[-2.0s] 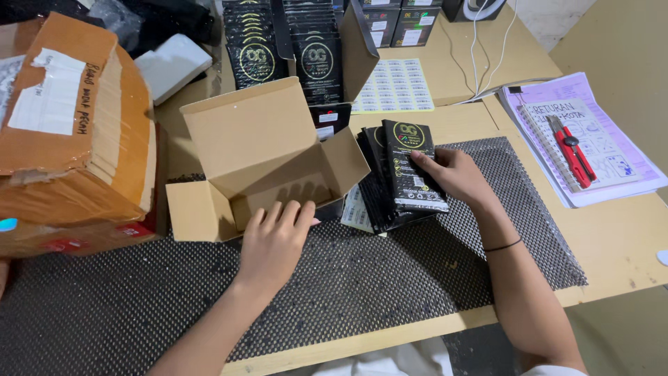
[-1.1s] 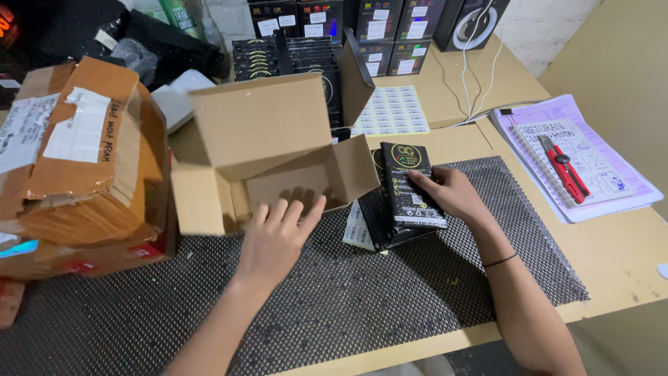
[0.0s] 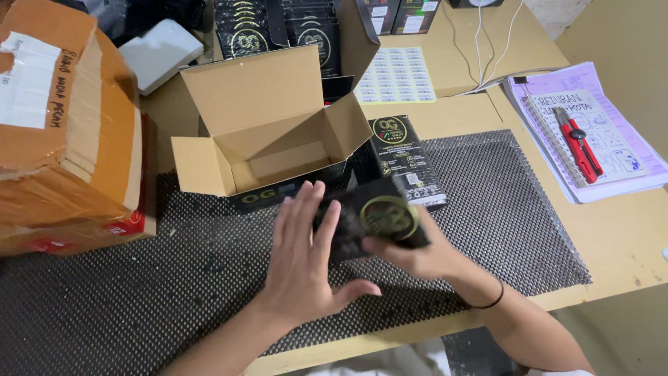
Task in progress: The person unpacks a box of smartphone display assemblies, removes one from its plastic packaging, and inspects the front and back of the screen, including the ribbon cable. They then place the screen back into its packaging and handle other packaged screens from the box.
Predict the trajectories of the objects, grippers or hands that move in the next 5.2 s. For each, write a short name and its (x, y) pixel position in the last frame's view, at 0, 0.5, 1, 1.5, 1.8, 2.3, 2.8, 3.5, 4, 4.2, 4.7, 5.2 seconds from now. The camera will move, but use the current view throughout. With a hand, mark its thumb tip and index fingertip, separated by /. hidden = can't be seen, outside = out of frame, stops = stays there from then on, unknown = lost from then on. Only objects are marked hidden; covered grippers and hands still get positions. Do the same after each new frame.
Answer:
black OG plastic pouch: (360, 219) (313, 237) (314, 238) (297, 241) stops
smartphone display with orange ribbon cable: hidden hidden (407, 184) (389, 247) (354, 227) (370, 195) (367, 205) (356, 211) (349, 214) (351, 214) (359, 203) (395, 175)
left hand: (377, 297)/(337, 205) (348, 251)/(329, 195) (355, 252)/(327, 206) (359, 268)/(353, 271) (330, 258)/(330, 258) (363, 285)/(371, 276) (345, 283)/(338, 309) (344, 294)/(329, 316) (362, 296)/(368, 298) (366, 296)/(370, 302) (361, 290)/(361, 293) (361, 276)/(375, 274)
right hand: (367, 246)/(357, 226) (378, 215)/(360, 217) (456, 167)/(443, 177) (416, 229)/(406, 226) (367, 267)/(363, 264) (383, 245)/(369, 240) (383, 250)/(381, 253) (376, 254)/(378, 264) (372, 252)/(376, 265) (372, 253)/(369, 263) (365, 246)/(369, 257) (397, 213)/(396, 225)

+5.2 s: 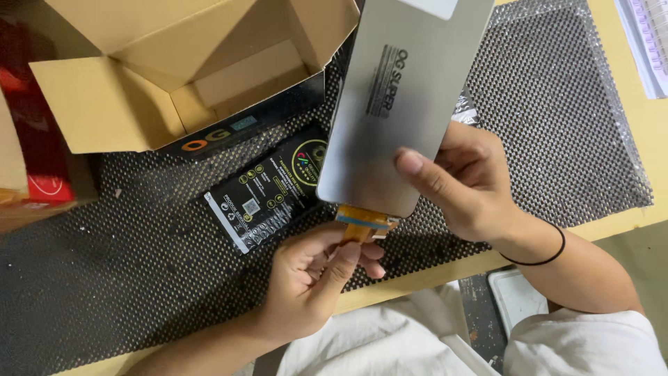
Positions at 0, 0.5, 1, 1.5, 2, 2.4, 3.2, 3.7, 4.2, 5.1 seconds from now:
smartphone display with orange ribbon cable: (402, 89) (458, 48) (434, 71) (421, 90) (416, 94) (416, 97) (415, 97) (420, 93) (437, 79) (340, 160)
left hand: (355, 249)/(375, 237) (354, 263)/(356, 215) (389, 315)/(391, 295) (382, 322)/(392, 310) (392, 333)/(392, 306) (391, 332)/(391, 308) (392, 331)/(390, 306) (394, 330)/(392, 303) (391, 326)/(398, 293) (380, 297)/(378, 334)
right hand: (406, 156)/(405, 172) (464, 90)/(485, 125) (453, 93)/(475, 126) (445, 95)/(473, 131) (442, 97)/(466, 128) (443, 98)/(470, 129) (443, 99)/(473, 126) (445, 97)/(467, 130) (456, 102)/(481, 132) (382, 214)/(390, 230)

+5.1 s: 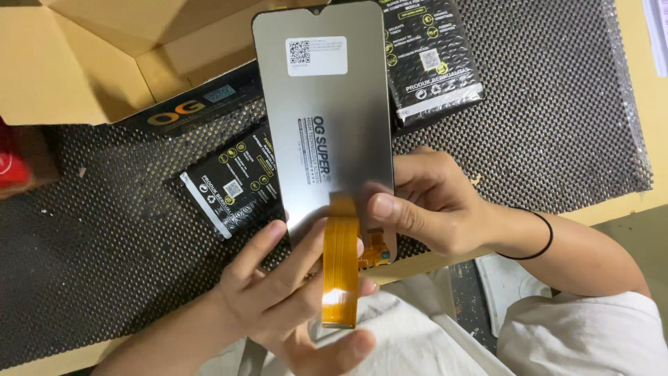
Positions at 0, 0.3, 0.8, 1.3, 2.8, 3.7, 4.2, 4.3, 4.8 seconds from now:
smartphone display with orange ribbon cable: (329, 141) (342, 172) (353, 183) (313, 220) (304, 240) (321, 188) (428, 190) (396, 142) (339, 111)
left hand: (372, 290)/(369, 337) (370, 291)/(372, 290) (351, 294)/(378, 302) (355, 335)/(350, 313) (363, 324)/(346, 271) (376, 318)/(335, 288) (364, 252)/(336, 228) (359, 253)/(366, 231) (313, 261)/(336, 275)
right hand: (376, 204)/(384, 220) (401, 244)/(411, 251) (410, 259)/(416, 262) (352, 231)/(376, 248) (338, 218)/(367, 246) (369, 204)/(406, 224) (402, 223)/(408, 225) (412, 200)/(415, 211) (382, 154)/(417, 189)

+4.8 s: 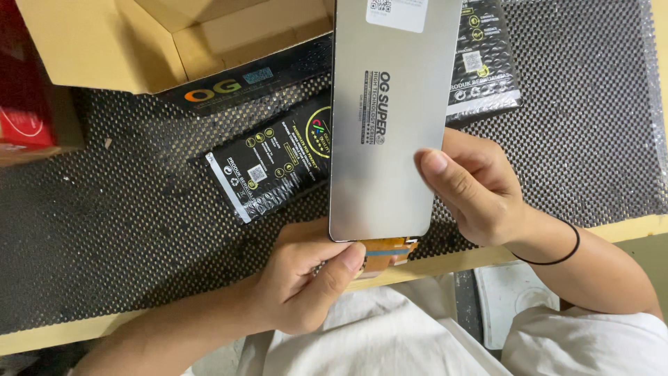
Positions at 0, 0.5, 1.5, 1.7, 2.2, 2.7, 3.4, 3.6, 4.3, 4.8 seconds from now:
smartphone display with orange ribbon cable: (390, 107) (377, 123) (514, 40) (503, 43) (445, 70) (376, 156) (387, 177) (339, 108) (392, 130) (344, 104)
clear printed protective film: hidden hidden hidden hidden hidden hidden hidden (339, 108) (392, 130) (357, 203)
left hand: (353, 254)/(369, 270) (379, 252)/(370, 260) (389, 255)/(392, 214) (397, 279)/(410, 264) (397, 334)/(410, 323) (389, 292)/(397, 283) (326, 238)/(310, 223) (249, 184)/(237, 158) (376, 225)/(362, 171) (351, 197)/(326, 150)
right hand: (430, 154)/(458, 192) (417, 169)/(431, 201) (575, 38)/(555, 109) (559, 41)/(554, 105) (470, 126)/(490, 170) (427, 223)/(441, 245) (420, 221)/(408, 173) (515, 94)/(540, 11) (496, 45)/(497, 46) (421, 270)/(402, 254)

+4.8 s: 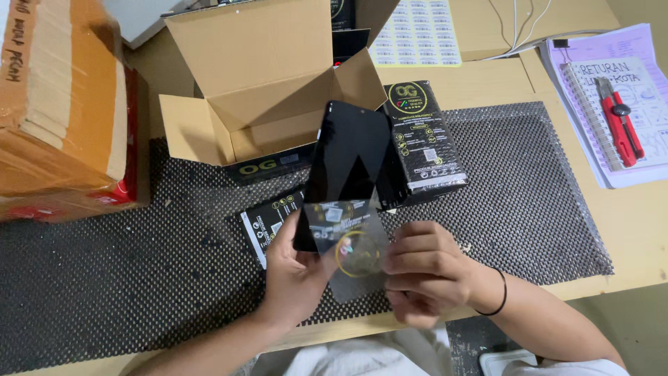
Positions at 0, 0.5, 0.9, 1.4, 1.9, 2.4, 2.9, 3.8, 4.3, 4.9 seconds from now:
smartphone display with orange ribbon cable: (344, 180) (339, 171) (379, 191) (371, 182) (369, 177) (336, 186) (315, 189) (343, 303) (322, 202) (320, 183)
clear printed protective film: (353, 245) (409, 238) (424, 243) (408, 229) (394, 241) (336, 254) (307, 262) (331, 271) (346, 276) (327, 260)
left hand: (348, 241)/(332, 210) (344, 256)/(322, 210) (357, 288)/(341, 223) (340, 265)/(320, 201) (322, 257)/(302, 188) (275, 246)/(277, 177) (248, 244)/(255, 173) (233, 300)/(248, 269) (266, 287)/(270, 187) (260, 247)/(260, 163)
right hand: (399, 294)/(385, 282) (489, 196)/(478, 193) (487, 174)/(484, 173) (477, 167)/(472, 164) (482, 185)/(483, 185) (443, 227)/(436, 220) (418, 246)/(410, 236) (485, 344)/(455, 324) (444, 226)/(445, 223) (431, 242)/(432, 229)

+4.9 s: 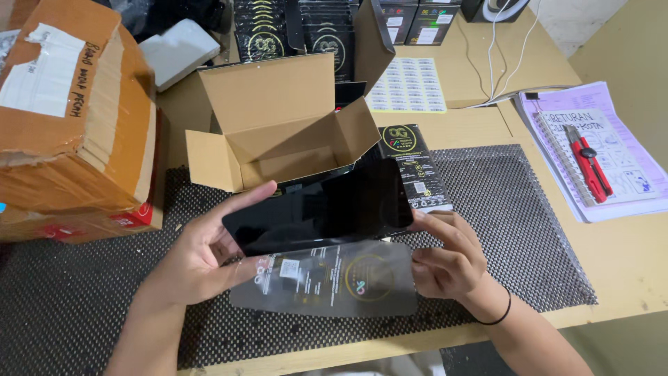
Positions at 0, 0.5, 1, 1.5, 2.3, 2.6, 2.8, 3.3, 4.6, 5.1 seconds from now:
smartphone display with orange ribbon cable: (322, 210) (350, 206) (357, 245) (360, 257) (342, 258) (343, 256) (340, 259) (338, 256) (343, 211) (339, 199)
clear printed protective film: (326, 279) (369, 220) (355, 239) (365, 235) (342, 255) (339, 258) (331, 260) (333, 257) (359, 214) (339, 199)
left hand: (266, 265)/(270, 192) (320, 257)/(321, 211) (313, 249)/(333, 230) (316, 248)/(341, 248) (295, 240)/(322, 238) (286, 236)/(311, 242) (280, 234)/(302, 236) (277, 230)/(301, 229) (295, 222)/(315, 212) (285, 218)/(308, 198)
right hand: (418, 264)/(419, 254) (448, 208)/(447, 213) (424, 204)/(425, 211) (425, 192)/(427, 200) (422, 221)/(423, 229) (424, 229)/(422, 237) (420, 243)/(419, 250) (419, 238)/(417, 248) (430, 199)/(429, 205) (423, 191)/(423, 183)

